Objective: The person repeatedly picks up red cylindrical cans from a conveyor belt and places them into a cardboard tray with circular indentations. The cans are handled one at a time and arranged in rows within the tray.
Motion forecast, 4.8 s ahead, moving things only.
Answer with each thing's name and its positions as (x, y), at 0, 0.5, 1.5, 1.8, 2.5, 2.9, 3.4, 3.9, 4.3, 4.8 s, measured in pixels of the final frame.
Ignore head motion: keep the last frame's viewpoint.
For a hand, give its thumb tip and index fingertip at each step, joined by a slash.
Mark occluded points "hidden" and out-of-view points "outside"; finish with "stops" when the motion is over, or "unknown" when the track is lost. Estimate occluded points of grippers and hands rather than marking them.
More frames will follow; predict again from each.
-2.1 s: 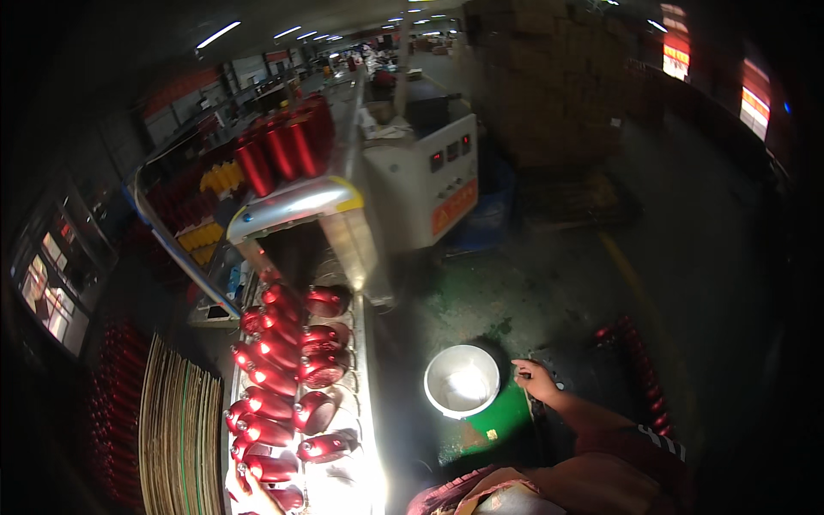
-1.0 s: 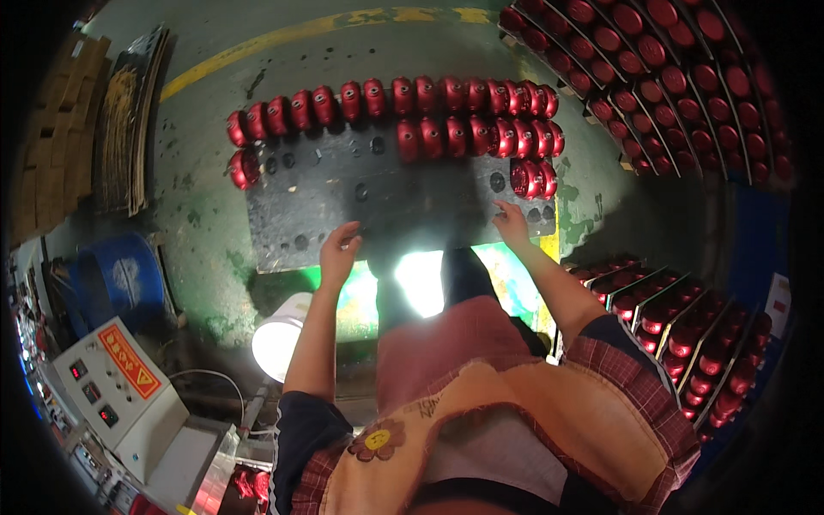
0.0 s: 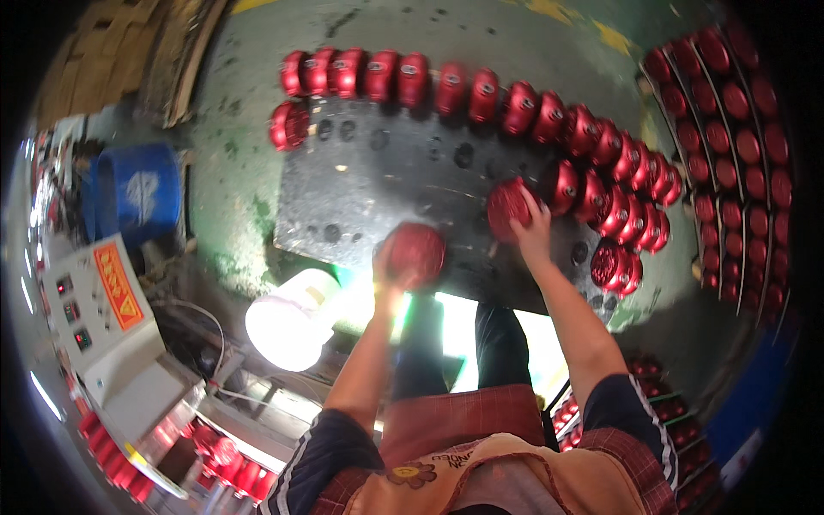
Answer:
round flat red bottle: (415, 255) (270, 463) (235, 469) (278, 493) outside outside outside (302, 503) (312, 514) hidden
round flat red bottle: (511, 210) (342, 353) (195, 395) (198, 432) (232, 462) (213, 462) (213, 462) (213, 462) hidden hidden
tall tapered red bottle: hidden hidden hidden hidden hidden hidden hidden (229, 495) (229, 495) (214, 455)
left hand: (415, 272)/(395, 238) (290, 457)/(264, 425) (245, 450)/(228, 438) (294, 486)/(277, 469) outside outside (293, 507)/(278, 509) (316, 499)/(306, 498) (303, 512)/(296, 512) (287, 503)/(281, 503)
right hand: (514, 224)/(524, 189) (374, 336)/(350, 288) (188, 380)/(197, 391) (190, 425)/(177, 416) (222, 455)/(218, 465) (250, 442)/(235, 444) (223, 435)/(210, 437) (217, 451)/(207, 456) (217, 467)/(208, 469) (212, 455)/(201, 451)

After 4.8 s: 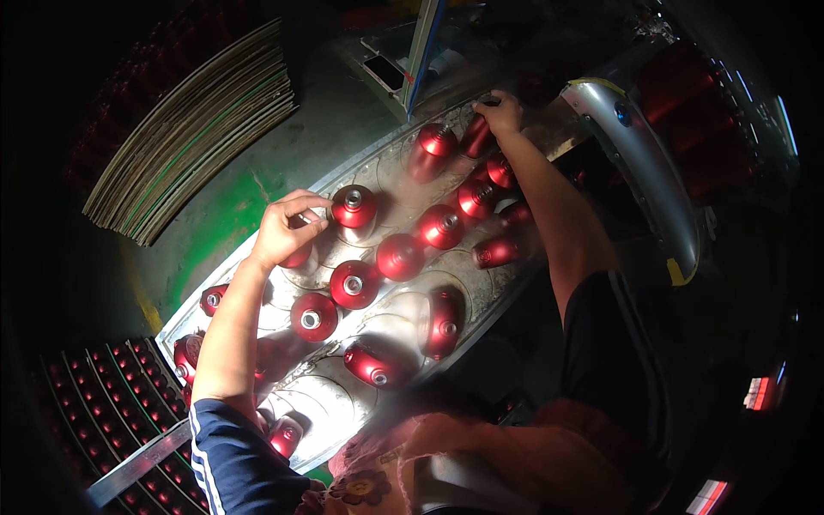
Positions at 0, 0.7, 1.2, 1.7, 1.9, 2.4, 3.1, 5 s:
tall tapered red bottle: (353, 210) (316, 261) (256, 212) (267, 421) (276, 501) hidden hidden hidden
tall tapered red bottle: (433, 151) (395, 182) (325, 145) (323, 280) (338, 424) outside hidden hidden
tall tapered red bottle: (479, 131) (436, 139) (369, 153) (371, 403) outside outside hidden hidden
left hand: (319, 228)/(326, 209) (305, 276)/(311, 241) (207, 280)/(201, 253) outside outside unknown
right hand: (472, 106)/(490, 93) (410, 184)/(391, 169) (339, 141)/(323, 122) (391, 320)/(337, 271) (371, 498)/(334, 489) unknown

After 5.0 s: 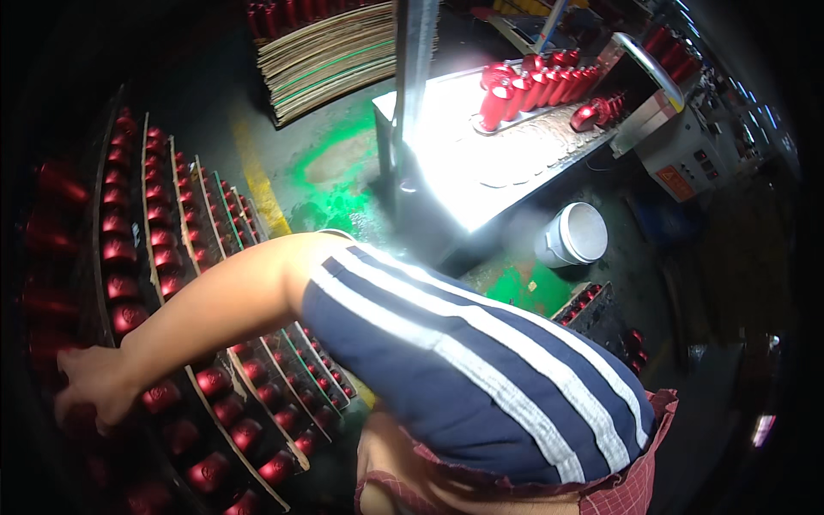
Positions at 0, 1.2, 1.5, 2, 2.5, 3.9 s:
round flat red bottle: hidden (261, 283) (309, 258) (522, 142) (546, 124) hidden
round flat red bottle: (80, 415) (298, 213) (444, 197) (557, 128) (561, 131) hidden
left hand: outside (260, 291)/(268, 264) (292, 257)/(310, 237) (520, 158)/(529, 142) (535, 135)/(542, 124) (441, 103)/(434, 94)
right hand: (113, 433)/(71, 414) (314, 206)/(295, 216) (463, 182)/(447, 173) (552, 140)/(561, 122) (563, 139)/(567, 122) (549, 63)/(564, 67)

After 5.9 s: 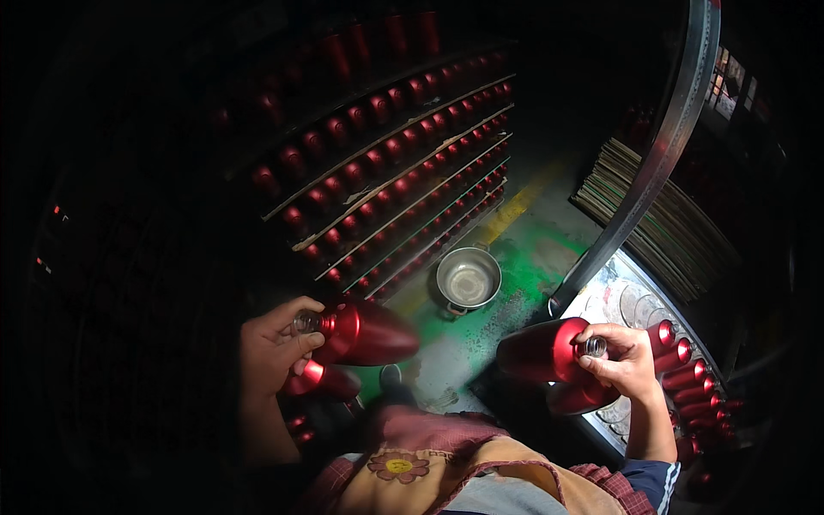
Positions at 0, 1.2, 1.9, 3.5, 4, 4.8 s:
tall tapered red bottle: (364, 333) outside (338, 28) hidden hidden hidden
tall tapered red bottle: (324, 381) outside (318, 34) (280, 44) hidden hidden
tall tapered red bottle: (546, 350) outside (434, 15) hidden hidden hidden
tall tapered red bottle: (582, 394) (483, 14) (467, 29) hidden hidden hidden
round flat red bottle: hidden hidden hidden (219, 108) (293, 136) (419, 192)
round flat red bottle: hidden hidden hidden (257, 98) (274, 94) (486, 203)
left hand: (317, 338)/(317, 307) outside (337, 13)/(333, 16) (210, 105)/(209, 88) unknown
right hand: (582, 364)/(581, 343) outside (433, 6)/(441, 9) (278, 110)/(263, 92) (264, 117)/(264, 90) (498, 214)/(490, 203)

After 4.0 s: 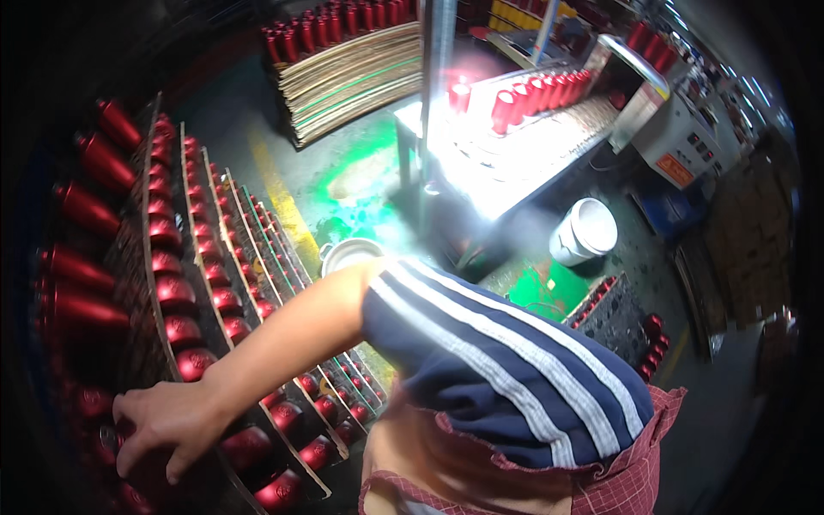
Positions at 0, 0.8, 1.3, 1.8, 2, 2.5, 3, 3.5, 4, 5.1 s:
round flat red bottle: (204, 440) (297, 284) (304, 273) (439, 205) (477, 168) (495, 153) (521, 147) (537, 121) (551, 96) hidden
round flat red bottle: (144, 457) (344, 207) (372, 198) (590, 127) (582, 106) (578, 103) (591, 85) (591, 85) hidden hidden
tall tapered red bottle: hidden (511, 174) (511, 174) (511, 174) (511, 174) (511, 174) (535, 150) (557, 114) hidden (434, 382)
tall tapered red bottle: hidden hidden hidden hidden hidden hidden (554, 62) (554, 62) (529, 86) (490, 90)
right hand: (188, 484)/(135, 473) (350, 203)/(334, 207) (383, 197)/(368, 203) (592, 133)/(601, 122) (576, 116)/(582, 101) (573, 114)/(576, 100) (548, 121)/(548, 116) (575, 62)/(563, 56) (531, 78)/(523, 73) (501, 20)/(482, 25)

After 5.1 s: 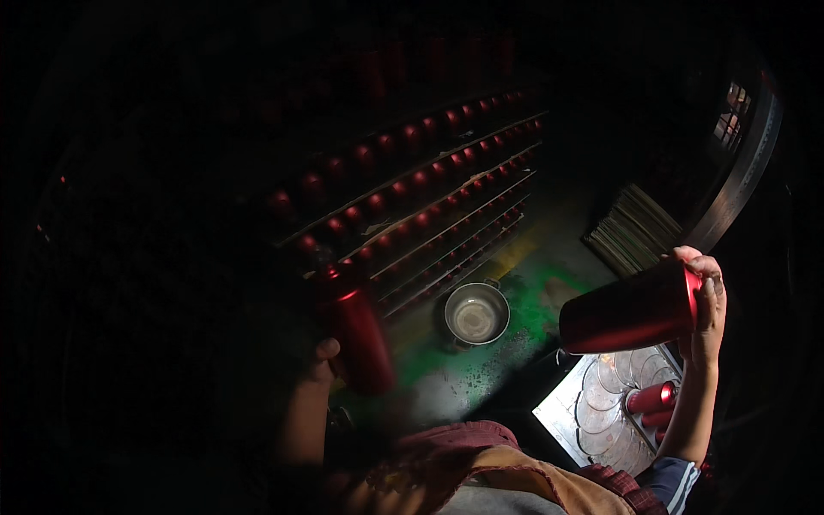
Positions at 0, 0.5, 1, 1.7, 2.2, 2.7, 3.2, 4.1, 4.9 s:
tall tapered red bottle: (357, 328) (315, 94) (353, 104) (376, 85) (376, 85) hidden hidden hidden hidden
tall tapered red bottle: (631, 313) (434, 64) (422, 66) (415, 64) hidden hidden hidden hidden hidden
round flat red bottle: hidden hidden (266, 101) (257, 121) (330, 176) (409, 238) (447, 253) (625, 458) (646, 493)
round flat red bottle: hidden hidden hidden hidden (293, 98) (489, 234) (517, 260) (653, 489) (656, 514)
left hand: (332, 337)/(341, 275) (326, 83)/(303, 64) (331, 97)/(308, 77) (255, 123)/(251, 100) (251, 185)/(267, 159) (396, 229)/(427, 232) (444, 248)/(462, 254) (617, 456)/(649, 435) (644, 487)/(664, 487)
right hand: (707, 277)/(692, 264) (424, 21)/(430, 24) (421, 38)/(433, 33) (289, 102)/(294, 86) (288, 124)/(292, 88) (514, 245)/(508, 235) (522, 274)/(518, 260) (644, 487)/(660, 482) outside

